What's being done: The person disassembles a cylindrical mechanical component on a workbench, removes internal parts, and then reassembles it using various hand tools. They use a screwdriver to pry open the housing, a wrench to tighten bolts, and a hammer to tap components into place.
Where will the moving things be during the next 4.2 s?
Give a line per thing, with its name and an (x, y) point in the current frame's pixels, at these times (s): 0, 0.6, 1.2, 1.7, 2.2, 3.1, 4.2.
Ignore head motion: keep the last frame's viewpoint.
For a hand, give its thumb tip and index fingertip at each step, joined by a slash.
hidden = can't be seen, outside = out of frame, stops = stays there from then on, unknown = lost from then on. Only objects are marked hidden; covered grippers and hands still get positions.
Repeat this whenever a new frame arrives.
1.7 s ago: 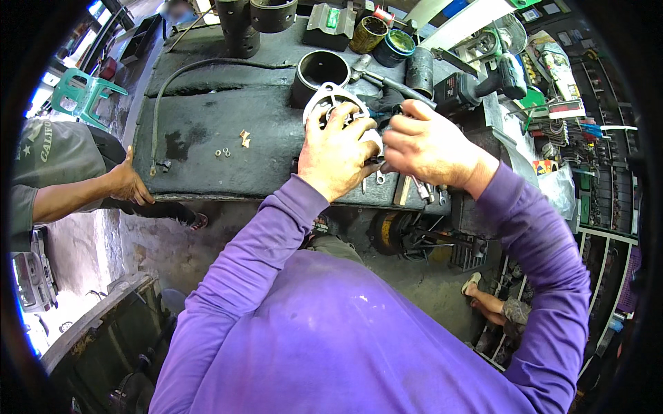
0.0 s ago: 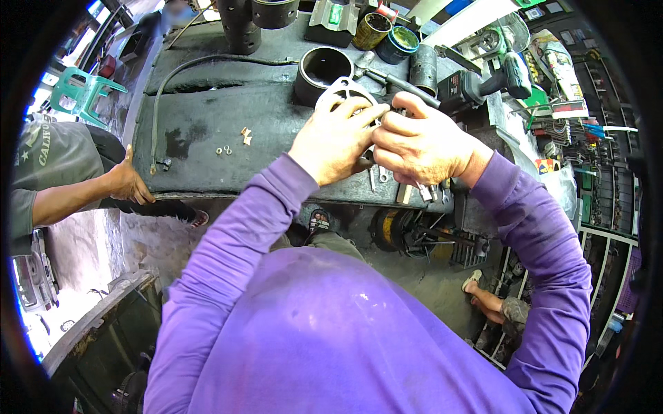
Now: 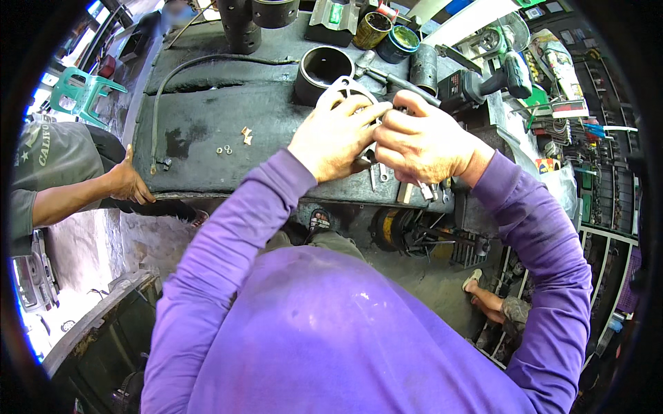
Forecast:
silver starter motor: (344, 116) (361, 134) (363, 147) (338, 180) (333, 183) (338, 194) (341, 191)
three-way socket wrench: (399, 147) (404, 149) (433, 151) (408, 161) (394, 172) (388, 170) (390, 162)
left hand: (369, 161)/(378, 130) (343, 154)/(378, 108) (347, 173)/(357, 115) (341, 174)/(336, 148) (375, 169)/(390, 166) (366, 171)/(376, 169) (368, 171)/(379, 169)
right hand: (392, 168)/(387, 150) (388, 152)/(401, 140) (418, 136)/(428, 131) (395, 146)/(400, 138) (375, 167)/(376, 155) (374, 162)/(379, 152) (381, 146)/(393, 143)

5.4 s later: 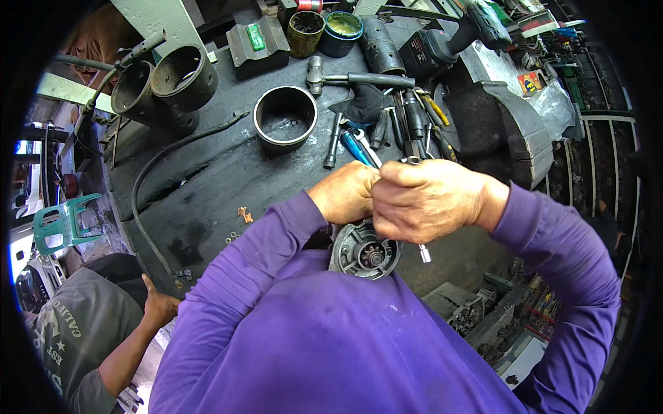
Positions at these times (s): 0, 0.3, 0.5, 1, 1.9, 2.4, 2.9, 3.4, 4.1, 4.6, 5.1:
silver starter motor: (364, 244) (369, 241) (366, 243) (377, 238) (377, 231) (377, 231) (378, 233) (374, 237) (367, 240) stops
three-way socket wrench: (410, 219) (409, 206) (402, 209) (420, 209) (416, 213) (414, 215) (407, 198) (408, 201) (400, 196) (407, 212) (414, 217)
right hand: (394, 218)/(397, 210) (394, 194)/(411, 191) (400, 179)/(417, 196) (403, 211)/(412, 200) (399, 192)/(415, 191) (396, 206)/(413, 200) (405, 175)/(420, 190) (395, 171)/(411, 183) (393, 167)/(411, 182) (389, 199)/(404, 192) (405, 214)/(411, 205)

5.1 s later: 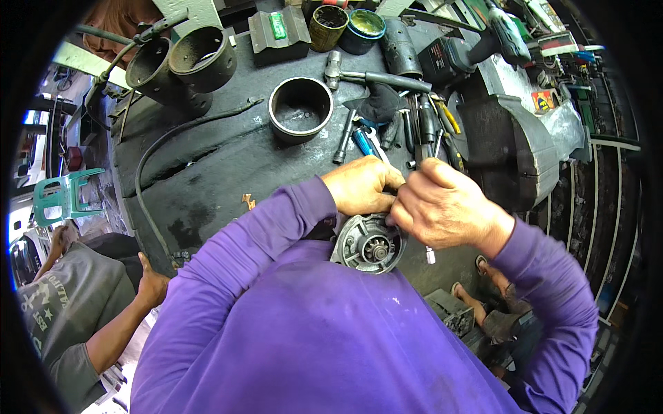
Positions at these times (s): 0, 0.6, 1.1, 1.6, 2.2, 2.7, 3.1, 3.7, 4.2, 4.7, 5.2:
three-way socket wrench: (420, 219) (448, 195) (434, 211) (422, 217) (419, 219) (403, 218) (422, 220) (408, 215) (408, 208) (413, 217) (412, 218)
left hand: (392, 207)/(402, 198) (393, 218)/(410, 156) (382, 190)/(411, 170) (399, 209)/(405, 203) (393, 214)/(400, 204) (395, 208)/(401, 202) (398, 205)/(407, 201) (396, 210)/(403, 201) (396, 205)/(402, 198) (390, 204)/(396, 198) (394, 206)/(404, 196)
right hand: (410, 216)/(418, 207) (436, 171)/(452, 187) (413, 197)/(431, 192) (409, 205)/(419, 193) (403, 214)/(414, 199) (406, 196)/(418, 202) (404, 222)/(407, 215) (408, 190)/(422, 201) (400, 176)/(420, 188) (397, 209)/(407, 200) (405, 203)/(419, 198)

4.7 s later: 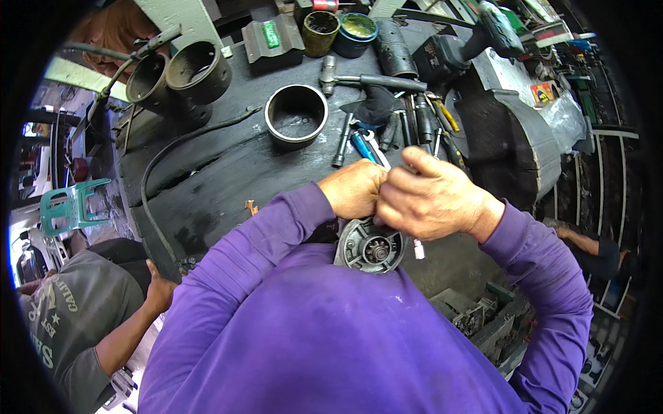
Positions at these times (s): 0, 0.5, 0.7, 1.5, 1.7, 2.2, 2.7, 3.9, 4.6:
three-way socket wrench: (409, 217) (409, 219) (411, 217) (416, 219) (414, 216) (416, 215) (411, 213) (406, 202) (394, 224)
left hand: (389, 205)/(395, 199) (393, 207)/(403, 197) (388, 212)/(396, 203) (397, 211)/(404, 200) (392, 212)/(401, 200) (402, 208)/(405, 198) (395, 208)/(398, 197) (401, 200)/(405, 188) (373, 250)/(371, 186)
right hand: (393, 210)/(402, 201) (402, 204)/(415, 199) (395, 215)/(401, 202) (399, 210)/(414, 204) (399, 204)/(412, 196) (403, 198)/(417, 195) (398, 182)/(414, 190) (408, 164)/(420, 183) (375, 226)/(377, 213)

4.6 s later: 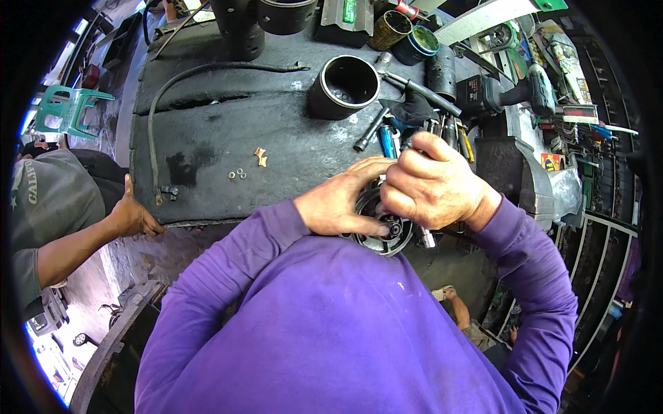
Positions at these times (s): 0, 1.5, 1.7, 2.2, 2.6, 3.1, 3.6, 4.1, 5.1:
silver starter motor: (381, 219) (388, 227) (390, 224) (390, 216) (389, 222) (388, 211) (383, 215) (380, 226) (366, 242)
three-way socket wrench: (414, 209) (412, 200) (406, 201) (429, 192) (427, 203) (433, 198) (413, 210) (406, 216) (383, 205)
left hand: (382, 231)/(396, 171) (404, 201)/(406, 186) (397, 201)/(404, 187) (397, 198)/(404, 187) (395, 203)/(401, 184) (384, 208)/(399, 171) (377, 227)/(396, 167) (389, 214)/(404, 170) (391, 185)/(393, 173)
right hand: (395, 205)/(402, 193) (393, 186)/(418, 182) (402, 205)/(422, 186) (448, 183)/(433, 159) (402, 194)/(391, 174) (416, 168)/(442, 169) (386, 190)/(407, 174) (390, 200)/(400, 183) (398, 174)/(408, 180)

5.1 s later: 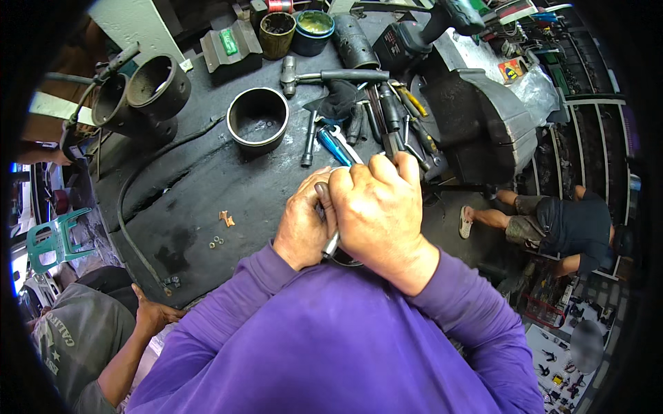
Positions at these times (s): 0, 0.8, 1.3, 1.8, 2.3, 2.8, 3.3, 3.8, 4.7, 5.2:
silver starter motor: (344, 259) (352, 227) (351, 232) (351, 229) (350, 228) (351, 229) (351, 230) (351, 227) (347, 237) (350, 230)
three-way socket wrench: (335, 228) (390, 199) (372, 187) (386, 193) (387, 199) (381, 190) (395, 199) (393, 196) (375, 204) (394, 197)
left hand: (342, 196)/(341, 180) (370, 197)/(373, 187) (373, 188)/(378, 183) (367, 194)/(372, 187) (366, 196)/(373, 189) (375, 192)/(381, 183) (367, 194)/(371, 187) (374, 196)/(377, 188) (372, 194)/(374, 188) (369, 199)/(372, 189)
right hand: (336, 191)/(349, 190) (370, 191)/(379, 176) (378, 156)/(392, 171) (371, 188)/(381, 173) (376, 192)/(385, 180) (380, 157)/(396, 170) (374, 188)/(387, 174) (378, 179)/(395, 175) (374, 164)/(390, 178) (378, 194)/(386, 182)

